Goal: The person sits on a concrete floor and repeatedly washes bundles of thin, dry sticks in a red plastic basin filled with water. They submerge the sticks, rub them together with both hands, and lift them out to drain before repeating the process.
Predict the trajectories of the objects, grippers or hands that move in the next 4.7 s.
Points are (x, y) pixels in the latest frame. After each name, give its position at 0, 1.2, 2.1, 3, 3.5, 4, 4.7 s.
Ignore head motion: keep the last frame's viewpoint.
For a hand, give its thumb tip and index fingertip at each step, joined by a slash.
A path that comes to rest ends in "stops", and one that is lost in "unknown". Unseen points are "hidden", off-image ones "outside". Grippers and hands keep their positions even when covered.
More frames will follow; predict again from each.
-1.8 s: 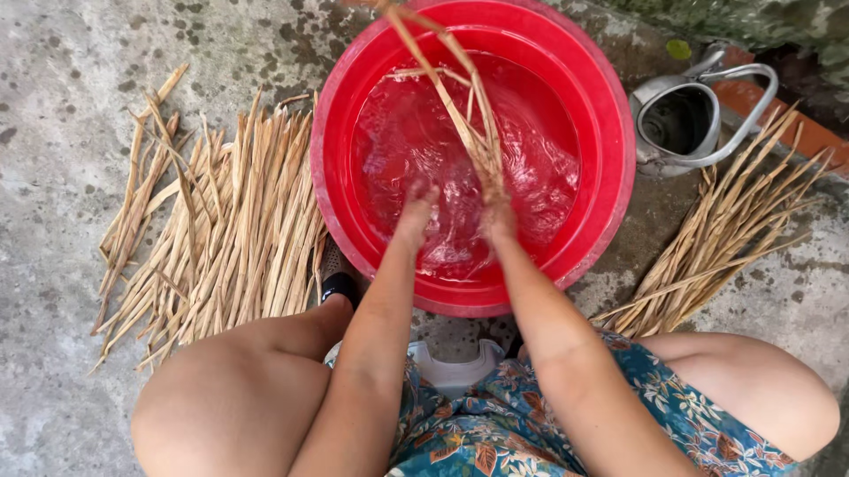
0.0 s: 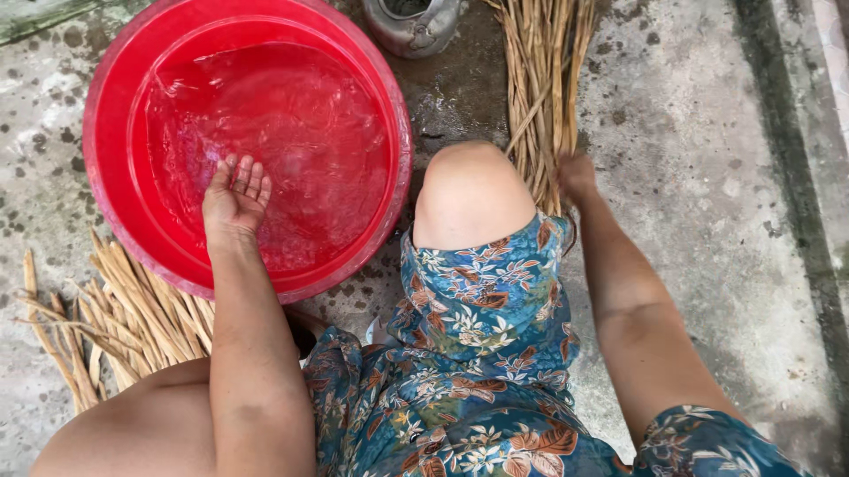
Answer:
bundle of thin dry sticks: hidden (141, 284) (121, 275) (107, 184) (201, 154) (219, 171) (224, 139)
left hand: (218, 160)/(233, 155) (148, 291)/(133, 307) (143, 294)/(123, 304) (176, 188)/(143, 124) (248, 189)/(235, 199) (276, 170)/(291, 175) (271, 157)/(272, 151)
right hand: (550, 158)/(555, 162) (293, 80)/(273, 59) (313, 67)/(288, 49) (336, 89)/(321, 65) (311, 66)/(304, 37) (311, 191)/(312, 173) (290, 185)/(300, 173)

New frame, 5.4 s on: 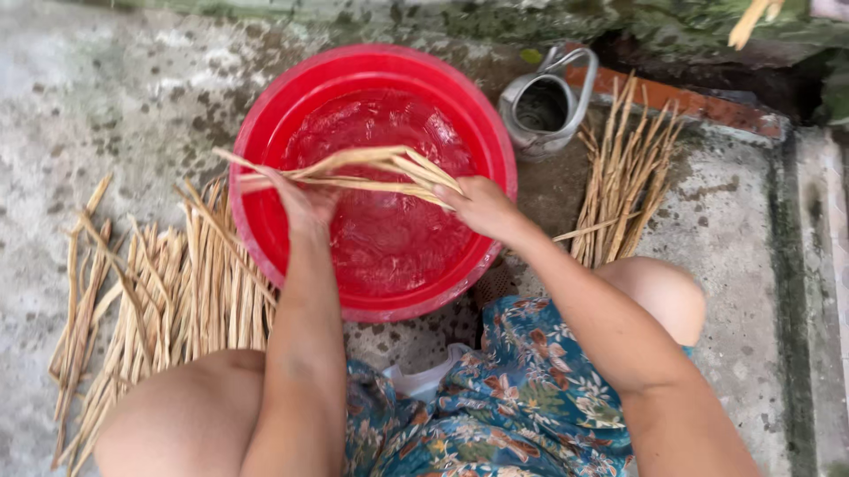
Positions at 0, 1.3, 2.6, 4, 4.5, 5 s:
bundle of thin dry sticks: (365, 166) (399, 157) (357, 180) (413, 147) (346, 201) (386, 202)
left hand: (259, 171)/(297, 173) (405, 147)/(416, 138) (301, 128)/(314, 129) (371, 139)/(398, 142) (304, 150)/(314, 149) (241, 157)/(271, 161)
right hand: (439, 190)/(453, 212) (417, 204)/(416, 213) (418, 232)/(424, 242) (445, 191)/(440, 190) (411, 263)/(419, 266) (488, 217)/(482, 217)

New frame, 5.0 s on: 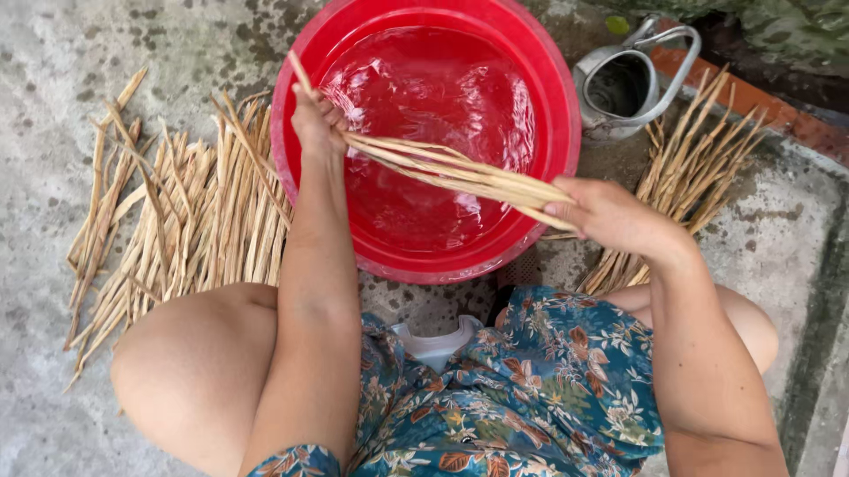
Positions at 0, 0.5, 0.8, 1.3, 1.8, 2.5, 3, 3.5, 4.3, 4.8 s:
bundle of thin dry sticks: (431, 164) (469, 105) (453, 110) (370, 155) (419, 144) (414, 156) (426, 137) (412, 142) (417, 149) (403, 150)
left hand: (287, 83)/(317, 95) (355, 156)/(368, 163) (468, 144)/(483, 154) (351, 116)/(369, 110) (356, 159)/(363, 167) (439, 190)/(434, 206) (415, 150)/(434, 153) (439, 161)/(443, 158) (436, 189)/(436, 196) (423, 172)/(431, 189)
right hand: (544, 206)/(535, 204) (506, 177)/(508, 165) (465, 171)/(464, 169) (417, 241)/(420, 234) (494, 166)/(503, 163) (447, 191)/(447, 190) (453, 168)/(439, 172) (452, 183)/(448, 188) (429, 219)/(433, 228) (438, 189)/(435, 197)

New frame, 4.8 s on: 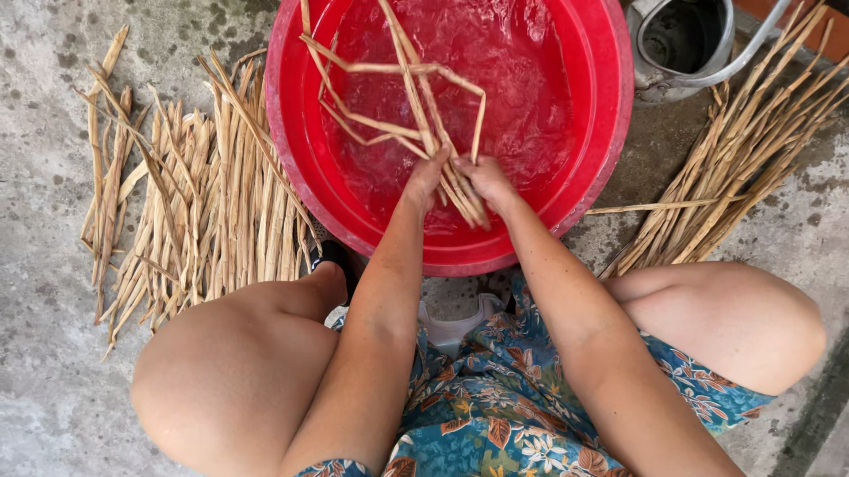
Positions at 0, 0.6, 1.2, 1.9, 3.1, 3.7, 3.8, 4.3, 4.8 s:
bundle of thin dry sticks: (418, 113) (409, 81) (434, 89) (457, 100) (592, 67) (554, 112) (592, 120) (520, 110) (577, 104)
left hand: (441, 139)/(450, 156) (441, 100)/(480, 110) (478, 122)/(492, 129) (504, 169)/(498, 160) (564, 167)/(548, 168) (532, 171)/(530, 186) (536, 202)/(533, 203) (489, 152)/(498, 169) (499, 193)/(510, 193)
right hand: (457, 157)/(454, 165) (453, 126)/(448, 122) (464, 122)/(472, 110) (461, 141)/(467, 117) outside (582, 33)/(565, 38) (652, 18)/(621, 27) (510, 87)/(498, 64) (689, 9)/(637, 4)

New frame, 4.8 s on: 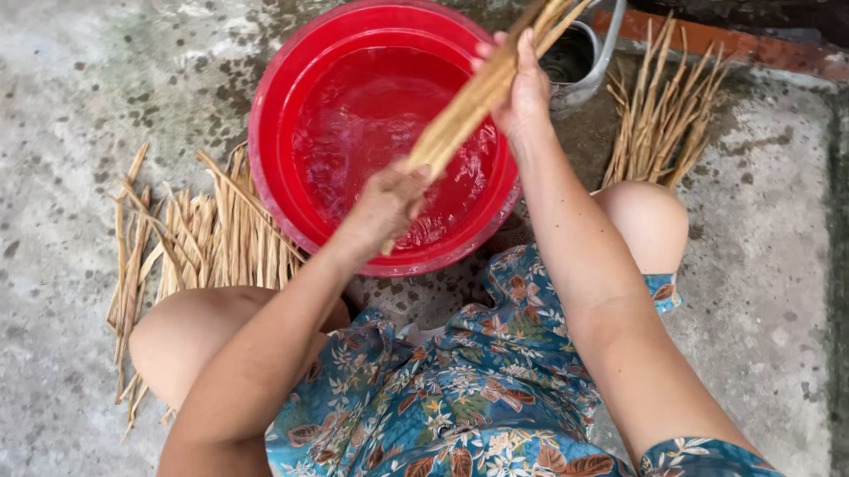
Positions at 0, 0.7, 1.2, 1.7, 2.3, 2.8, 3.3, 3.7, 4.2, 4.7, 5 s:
bundle of thin dry sticks: (471, 106) (445, 117) (489, 125) (470, 134) (449, 135) (364, 135) (373, 119) (389, 130) (397, 119) (377, 141) (365, 155)
left hand: (425, 177)/(437, 179) (419, 170)/(423, 169) (432, 197)/(439, 216) (447, 201)/(453, 208) (414, 205)/(416, 219) (331, 196)/(328, 205) (355, 187)/(346, 182) (421, 207)/(420, 211) (399, 202)/(403, 208) (395, 182)/(398, 189) (336, 124)/(356, 128)
right hand: (530, 30)/(498, 36) (494, 43)/(462, 53) (544, 40)/(522, 49) (478, 65)/(471, 75) (462, 73)/(455, 76) (436, 131)/(438, 122) (432, 167)/(466, 149) (404, 193)/(408, 203) (439, 162)/(441, 169) (388, 224)/(390, 229) (419, 180)/(424, 193)

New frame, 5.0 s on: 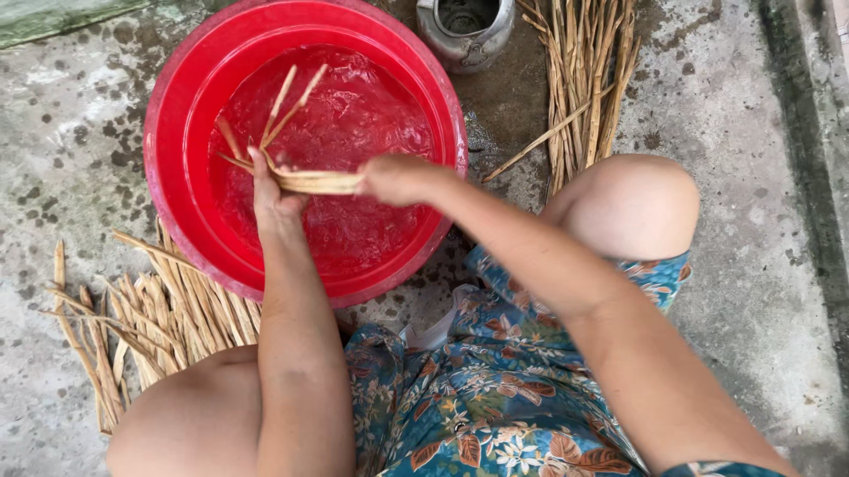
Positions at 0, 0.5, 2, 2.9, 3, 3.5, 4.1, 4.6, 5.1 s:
bundle of thin dry sticks: (292, 179) (804, 70) hidden hidden hidden hidden hidden hidden hidden
bundle of thin dry sticks: hidden hidden hidden (169, 297) (171, 299) (80, 327) (228, 167) (230, 148) (230, 148)
left hand: (251, 153)/(274, 150) (224, 142)/(244, 140) (188, 286)/(175, 286) (232, 305)/(197, 311) (233, 306)/(210, 315) (160, 303)/(133, 298) (229, 168)/(198, 128) (303, 182)/(289, 193) (275, 187)/(265, 207)
right hand: (357, 190)/(368, 200) outside/(765, 26) (449, 3)/outside (437, 92)/(423, 72) (430, 94)/(414, 74) (420, 94)/(403, 71) (437, 102)/(419, 82) (428, 112)/(415, 89) (427, 111)/(416, 89)

